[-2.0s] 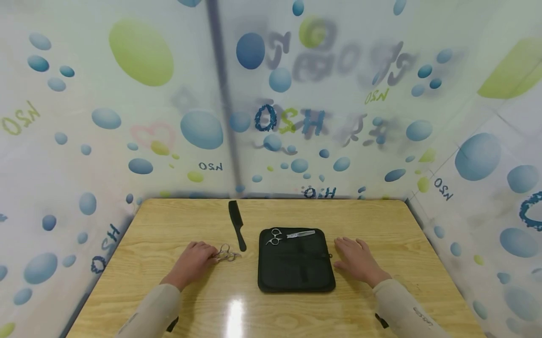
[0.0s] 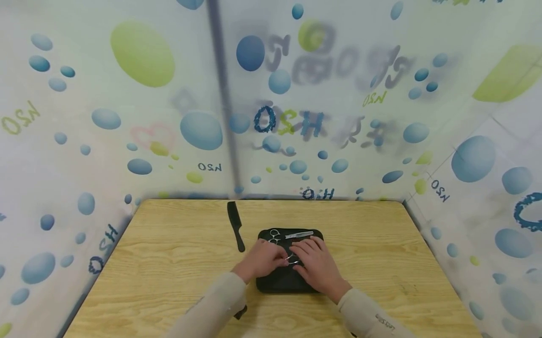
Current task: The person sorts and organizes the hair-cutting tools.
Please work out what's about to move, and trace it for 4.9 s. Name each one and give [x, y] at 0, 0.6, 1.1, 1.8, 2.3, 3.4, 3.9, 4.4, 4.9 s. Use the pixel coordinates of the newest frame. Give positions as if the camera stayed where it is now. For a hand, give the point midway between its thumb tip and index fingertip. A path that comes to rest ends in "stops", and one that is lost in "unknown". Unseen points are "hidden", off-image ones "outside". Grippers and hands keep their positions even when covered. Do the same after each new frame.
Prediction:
silver hair-cutting scissors: [286, 259] [292, 261] [293, 262] [304, 255] [316, 251] [327, 250] stops
left hand: [283, 262] [288, 264] [287, 264] [271, 250] [260, 253] [259, 269] stops
right hand: [287, 257] [290, 261] [292, 263] [311, 257] [322, 254] [335, 255] [335, 255] [333, 254] [328, 253]

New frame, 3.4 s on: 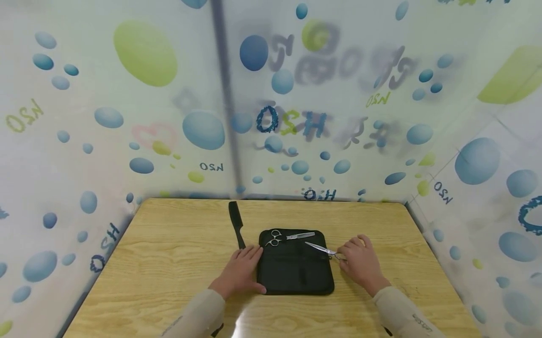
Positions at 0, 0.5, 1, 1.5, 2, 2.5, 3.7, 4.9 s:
silver hair-cutting scissors: [329, 252] [329, 252] [326, 252] [326, 252] [321, 249] [319, 248] [314, 248] [313, 246]
right hand: [337, 256] [337, 256] [334, 256] [330, 254] [326, 249] [324, 248] [319, 247] [316, 245]

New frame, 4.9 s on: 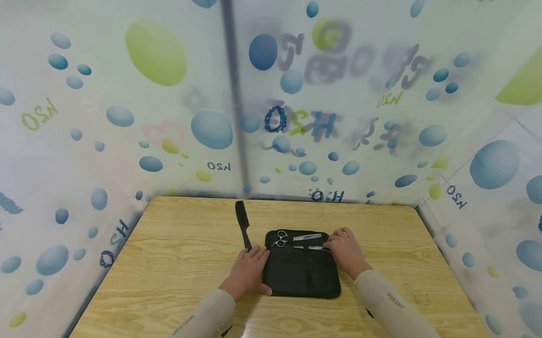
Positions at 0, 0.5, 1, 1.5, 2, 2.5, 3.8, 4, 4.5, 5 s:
silver hair-cutting scissors: [319, 248] [315, 248] [315, 248] [315, 248] [315, 248] [315, 249] [312, 249] [311, 250] [309, 250] [306, 249]
right hand: [323, 247] [319, 247] [320, 247] [322, 248] [320, 248] [319, 249] [316, 249] stops

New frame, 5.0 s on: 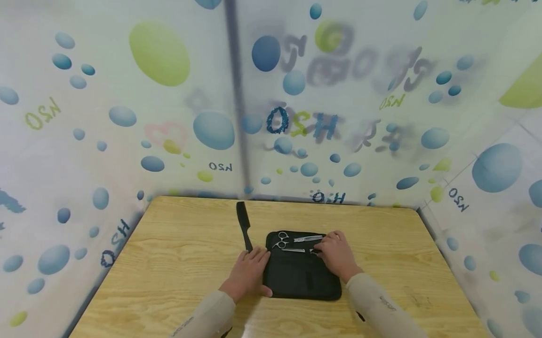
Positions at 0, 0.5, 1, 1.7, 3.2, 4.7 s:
right hand: [313, 251] [314, 252] [312, 251] [308, 250] [314, 248] [344, 254]

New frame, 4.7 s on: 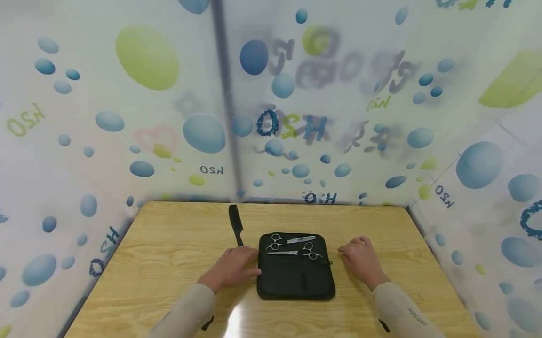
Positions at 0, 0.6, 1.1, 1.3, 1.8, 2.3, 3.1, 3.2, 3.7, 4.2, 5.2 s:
black comb with handle: [237, 229] [237, 229] [237, 229] [237, 229] [237, 229] [237, 229] [230, 257] [230, 257] [228, 260] [243, 249] [258, 254]
left hand: [254, 261] [230, 244] [218, 246] [213, 247] [207, 250] [208, 252] [208, 250] [209, 250] [214, 247] [222, 251] [236, 253]
right hand: [336, 253] [338, 255] [315, 248] [293, 246] [253, 246] [232, 255] [239, 260] [239, 261] [240, 264] [253, 254] [272, 256]

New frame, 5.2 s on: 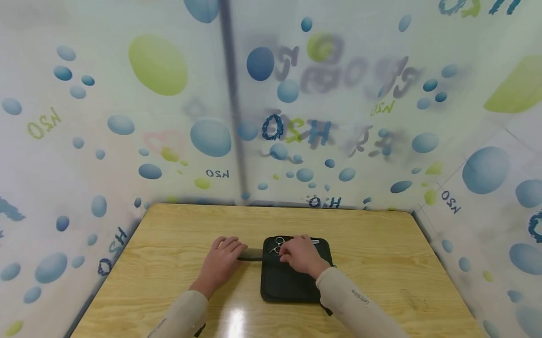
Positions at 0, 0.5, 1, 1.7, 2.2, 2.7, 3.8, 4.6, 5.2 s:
black comb with handle: [262, 256] [267, 260] [273, 263] [278, 266] [280, 268] [283, 270] [288, 270] [294, 271] [296, 271]
left hand: [240, 255] [253, 255] [265, 260] [259, 264] [261, 273] [264, 278] [271, 281] [278, 282] [278, 281]
right hand: [276, 259] [281, 260] [284, 262] [310, 253] [325, 267] [325, 272] stops

